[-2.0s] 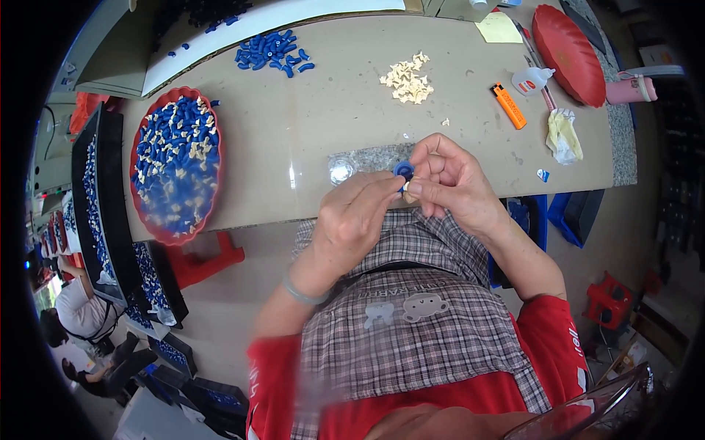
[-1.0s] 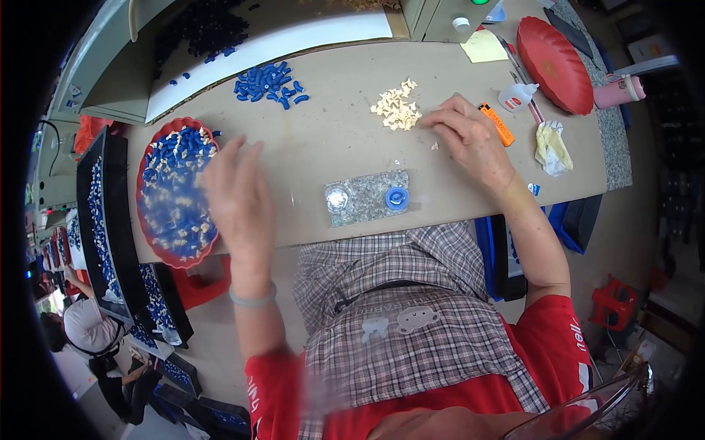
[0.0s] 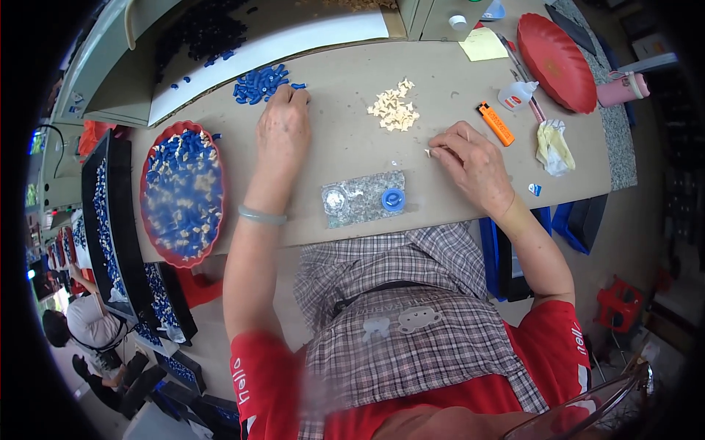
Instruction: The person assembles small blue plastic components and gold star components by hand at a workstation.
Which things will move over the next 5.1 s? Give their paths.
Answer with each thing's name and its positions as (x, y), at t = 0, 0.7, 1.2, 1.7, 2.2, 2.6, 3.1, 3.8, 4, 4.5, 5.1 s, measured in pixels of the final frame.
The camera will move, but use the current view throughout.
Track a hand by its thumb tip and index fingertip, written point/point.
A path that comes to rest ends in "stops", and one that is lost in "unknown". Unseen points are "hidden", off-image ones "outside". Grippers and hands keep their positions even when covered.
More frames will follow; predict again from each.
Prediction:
blue curved plastic piece: (305, 126) (316, 162) (314, 172) (311, 187) (352, 203) (378, 210) (383, 216) (384, 215) (382, 214) hidden hidden
cream star piece: (427, 152) (424, 163) (410, 198) (403, 200) (403, 199) (396, 208) (394, 214) (390, 212) (387, 211) hidden hidden
left hand: (300, 104)/(302, 99) (315, 161)/(316, 149) (313, 172)/(320, 162) (321, 188)/(327, 181) (358, 206)/(364, 194) (382, 215)/(386, 202) (384, 217)/(385, 206) (380, 211)/(383, 206) (376, 212)/(379, 206) (172, 204)/(160, 182) (291, 98)/(299, 82)
right hand: (441, 152)/(439, 146) (429, 165)/(427, 162) (417, 195)/(411, 195) (414, 194)/(414, 187) (411, 196)/(410, 180) (403, 202)/(408, 185) (399, 211)/(403, 192) (394, 208)/(401, 191) (392, 208)/(397, 191) (414, 136)/(413, 129) (426, 138)/(426, 135)

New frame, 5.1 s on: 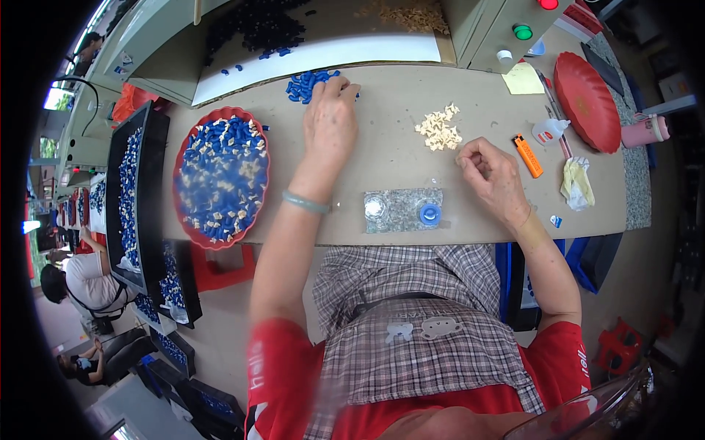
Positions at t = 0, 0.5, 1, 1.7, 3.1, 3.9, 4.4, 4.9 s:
blue curved plastic piece: hidden (357, 102) (385, 175) (393, 210) (419, 222) (422, 227) (418, 224) hidden
cream star piece: (458, 161) (457, 183) (453, 200) (444, 215) (431, 222) (427, 225) (422, 222) hidden
left hand: (344, 103)/(353, 90) (349, 104)/(356, 99) (387, 181)/(391, 161) (391, 215)/(398, 203) (417, 226)/(420, 217) (414, 224)/(417, 220) (411, 222)/(414, 217) (224, 181)/(220, 162)
right hand: (465, 160)/(465, 158) (460, 178)/(452, 177) (456, 200)/(450, 198) (447, 215)/(448, 208) (438, 217)/(443, 204) (430, 222)/(438, 210) (426, 222)/(433, 210) (462, 156)/(462, 149)

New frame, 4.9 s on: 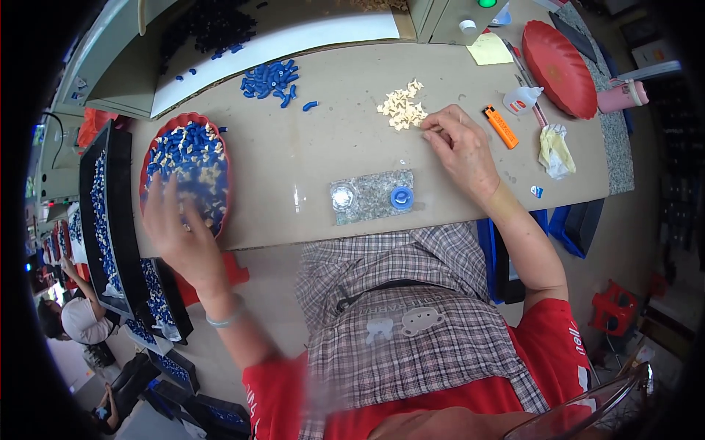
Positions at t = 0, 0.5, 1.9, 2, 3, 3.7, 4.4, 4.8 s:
blue curved plastic piece: (310, 106) (310, 106) (344, 195) (345, 195) (388, 211) (394, 216) hidden hidden
cream star piece: hidden hidden (414, 195) (414, 195) (400, 211) (398, 214) (353, 200) hidden
left hand: (185, 194)/(178, 176) (301, 129)/(303, 108) (340, 198)/(347, 185) (341, 198)/(348, 186) (387, 215)/(390, 203) (384, 215)/(390, 210) (336, 206)/(342, 203) (213, 179)/(204, 154)
right hand: (429, 135)/(429, 127) (431, 121)/(435, 117) (418, 193)/(417, 188) (418, 192)/(417, 188) (408, 204)/(406, 190) (401, 211)/(402, 197) (399, 191)/(398, 179) (408, 130)/(407, 123)

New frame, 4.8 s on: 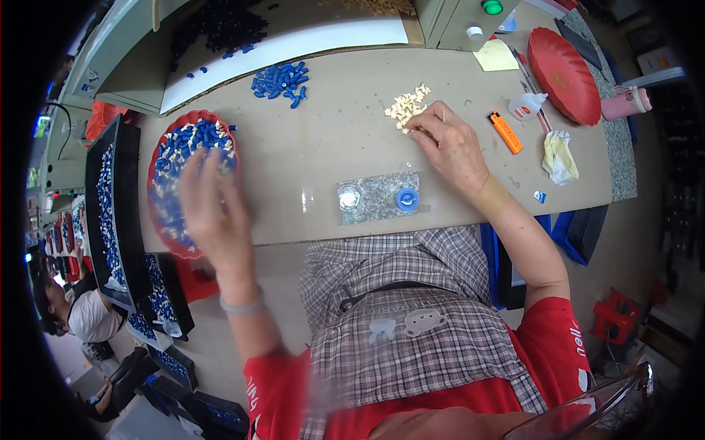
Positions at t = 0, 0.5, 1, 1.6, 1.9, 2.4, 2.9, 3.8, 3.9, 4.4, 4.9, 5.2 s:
blue curved plastic piece: hidden hidden hidden (334, 154) (331, 148) (343, 161) (354, 180) (372, 194) (376, 196) (393, 202) (395, 207) (398, 208)
cream star piece: hidden (417, 155) hidden hidden hidden (426, 187) (422, 200) (425, 198) (423, 195) (406, 205) stops
left hand: (223, 174)/(215, 149) (300, 109)/(297, 93) (296, 115)/(303, 104) (321, 157)/(331, 143) (322, 157)/(330, 139) (339, 168)/(347, 151) (349, 187)/(357, 173) (370, 198)/(375, 184) (375, 200)/(381, 189) (391, 208)/(395, 198) (394, 212)/(396, 200) (390, 208)/(394, 201)
right hand: (417, 133)/(415, 126) (428, 152)/(424, 148) (417, 154)/(419, 146) (430, 142)/(428, 138) (436, 149)/(439, 146) (430, 185)/(423, 183) (425, 198)/(426, 195) (428, 196)/(426, 182) (427, 194)/(425, 177) (413, 202)/(413, 182) (408, 206)/(411, 188) (406, 205)/(410, 187)

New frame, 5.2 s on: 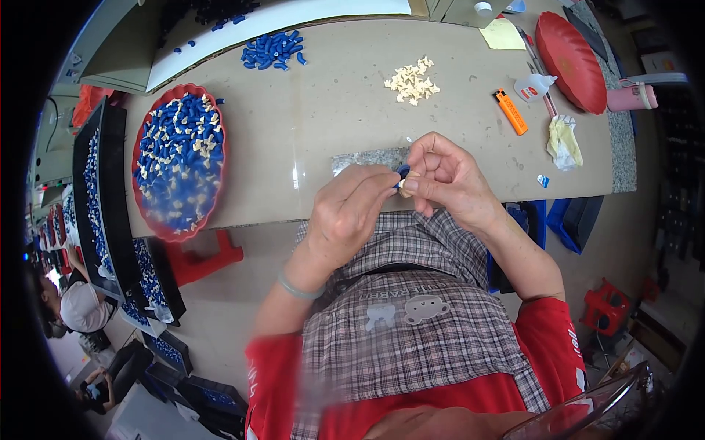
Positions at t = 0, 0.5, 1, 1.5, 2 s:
pile of blue plastic pieces: (272, 49) (272, 49) (272, 49) (280, 45) (282, 61)
left hand: (388, 185)/(392, 177) (372, 184)/(377, 176) (213, 151)/(207, 127) (304, 41)/(278, 31) (309, 67)/(302, 59)
right hand: (405, 182)/(410, 163) (402, 180)/(401, 167) (416, 105)/(411, 97) (436, 121)/(436, 116) (441, 127)/(441, 125)

